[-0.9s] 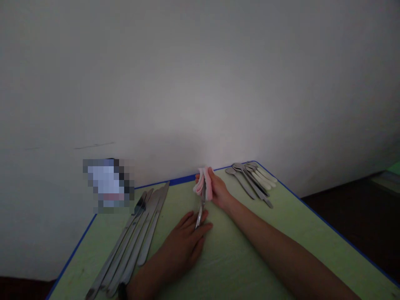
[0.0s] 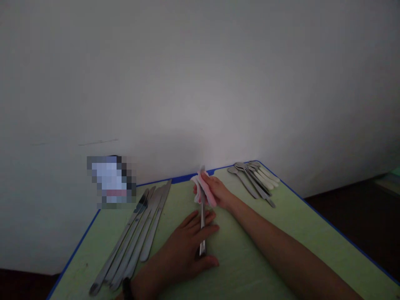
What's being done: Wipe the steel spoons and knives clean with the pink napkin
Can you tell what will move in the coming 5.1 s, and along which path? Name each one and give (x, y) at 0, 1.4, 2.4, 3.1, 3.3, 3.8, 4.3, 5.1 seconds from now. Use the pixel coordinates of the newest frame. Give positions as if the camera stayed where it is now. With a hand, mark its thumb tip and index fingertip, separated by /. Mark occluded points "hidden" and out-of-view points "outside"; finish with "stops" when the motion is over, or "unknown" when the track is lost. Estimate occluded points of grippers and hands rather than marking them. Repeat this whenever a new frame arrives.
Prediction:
steel table knife: (202, 209) (200, 194) (202, 184) (200, 184) (202, 182) (201, 183) (205, 181) (201, 181)
pink and white napkin: (204, 189) (204, 191) (200, 197) (197, 192) (197, 194) (196, 191) (197, 192) (196, 194)
left hand: (217, 263)/(220, 228) (206, 227)/(208, 223) (200, 214)/(199, 226) (196, 208)/(195, 225) (196, 210)/(196, 224) (200, 214)/(197, 220) (194, 207)/(198, 219) (197, 213)/(197, 228)
right hand: (202, 170)/(196, 184) (197, 177)/(193, 183) (196, 184)/(197, 193) (199, 177)/(197, 188) (198, 189)/(194, 193) (194, 186)/(191, 189) (194, 198)/(187, 193) (192, 198)/(187, 197)

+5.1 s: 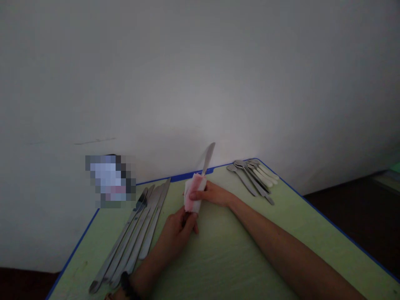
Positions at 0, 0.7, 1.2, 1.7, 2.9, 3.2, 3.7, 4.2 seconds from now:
steel table knife: (200, 179) (200, 180) (201, 188) (198, 190) (196, 188) (197, 189) (197, 192) (207, 204)
pink and white napkin: (194, 193) (195, 191) (200, 183) (196, 185) (196, 183) (195, 185) (195, 186) (214, 173)
left hand: (196, 212)/(196, 226) (195, 206)/(196, 222) (199, 214)/(196, 232) (197, 208)/(200, 216) (195, 205)/(200, 210) (197, 208)/(200, 215) (198, 212)/(197, 217) (202, 230)/(199, 237)
right hand: (190, 197)/(186, 195) (192, 189)/(186, 195) (198, 172)/(191, 181) (196, 175)/(189, 184) (196, 174)/(190, 180) (195, 175)/(191, 184) (195, 177)/(192, 184) (219, 159)/(211, 167)

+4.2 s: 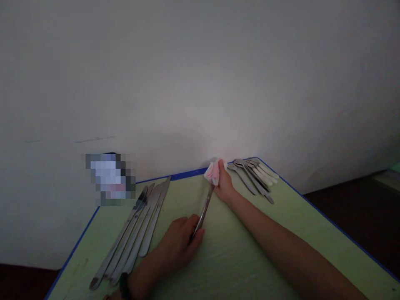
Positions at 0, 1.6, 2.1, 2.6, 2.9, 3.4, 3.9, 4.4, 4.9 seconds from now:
steel table knife: (207, 203) (204, 201) (201, 198) (211, 204) (200, 194) (199, 190) (200, 184) (198, 186) (197, 184)
pink and white napkin: (214, 172) (208, 178) (201, 183) (219, 175) (205, 176) (203, 179) (201, 181) (196, 184) (193, 186)
left hand: (202, 228)/(198, 235) (192, 223)/(198, 213) (194, 218)/(196, 208) (201, 226)/(204, 213) (196, 213)/(201, 212) (198, 216)/(200, 224) (193, 206)/(200, 213) (195, 207)/(198, 217) (192, 204)/(195, 214)
right hand: (219, 158)/(211, 166) (210, 163)/(207, 172) (203, 167)/(198, 180) (220, 158)/(215, 166) (207, 163)/(203, 177) unknown

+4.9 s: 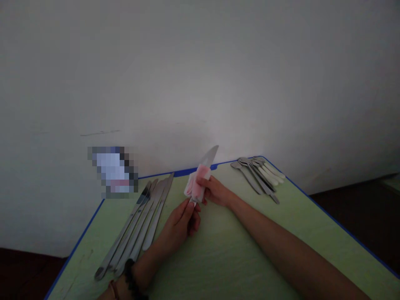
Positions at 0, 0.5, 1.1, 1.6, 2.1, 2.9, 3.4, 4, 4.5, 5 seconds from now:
pink and white napkin: (197, 183) (199, 186) (199, 188) (198, 190) (197, 190) (197, 190) (198, 193) (198, 188) (200, 184) (199, 185)
left hand: (196, 201)/(199, 211) (198, 205)/(200, 214) (201, 206)/(202, 217) (204, 211)/(203, 226) (202, 204)/(203, 222) (202, 206)/(203, 223) (206, 213)/(204, 232) (204, 214)/(203, 227) (202, 210)/(197, 231) (202, 210)/(202, 227)
right hand: (195, 178)/(194, 186) (193, 189)/(193, 191) (191, 189)/(186, 192) (189, 195)/(184, 197) (189, 192)/(185, 197) (188, 192)/(184, 198) (190, 196)/(186, 198) (191, 189)/(185, 194) (192, 180)/(187, 185) (192, 183)/(186, 187)

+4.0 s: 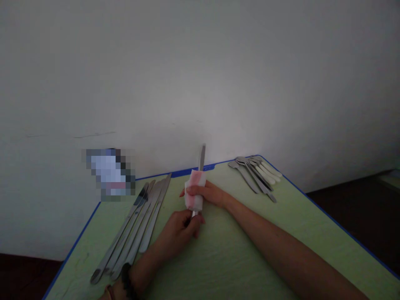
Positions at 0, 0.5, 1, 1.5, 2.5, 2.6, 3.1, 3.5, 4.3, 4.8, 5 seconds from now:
left hand: (201, 214)/(201, 228) (199, 211)/(194, 232) (199, 211)/(199, 228) (196, 213)/(199, 223) (193, 220)/(197, 225) (192, 221)/(197, 224) (192, 224)/(197, 226) (192, 225)/(197, 226) (193, 228)/(199, 227) (195, 229)/(201, 226) (195, 229)/(202, 226)
right hand: (187, 190)/(182, 195) (189, 181)/(184, 186) stops

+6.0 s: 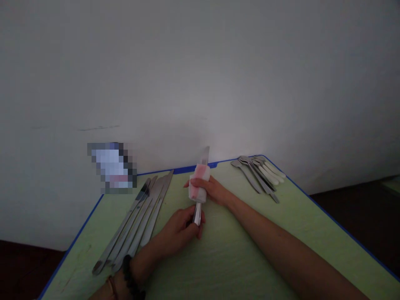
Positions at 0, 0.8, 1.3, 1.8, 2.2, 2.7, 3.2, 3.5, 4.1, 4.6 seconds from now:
steel table knife: (201, 186) (201, 188) (205, 193) (212, 194) (207, 189) (214, 195) (200, 189) (210, 180) (206, 181) (203, 178)
pink and white napkin: (199, 182) (199, 183) (208, 174) (226, 166) (218, 166) (223, 167) (200, 181) (210, 173) (206, 174) (198, 184)
left hand: (198, 227)/(203, 228) (199, 227)/(200, 232) (198, 230)/(195, 241) (199, 221)/(193, 239) (197, 203)/(194, 227) (206, 221)/(196, 249) (202, 208)/(201, 229) (200, 204)/(199, 224) (200, 204)/(204, 218) (199, 200)/(195, 215)
right hand: (191, 180)/(186, 184) (191, 180)/(187, 185) (209, 159)/(201, 170) (232, 156)/(223, 158) (221, 155)/(215, 160) (227, 153)/(215, 160) (199, 167)/(190, 182) (214, 156)/(203, 167) (212, 158)/(197, 168) (197, 175)/(188, 184)

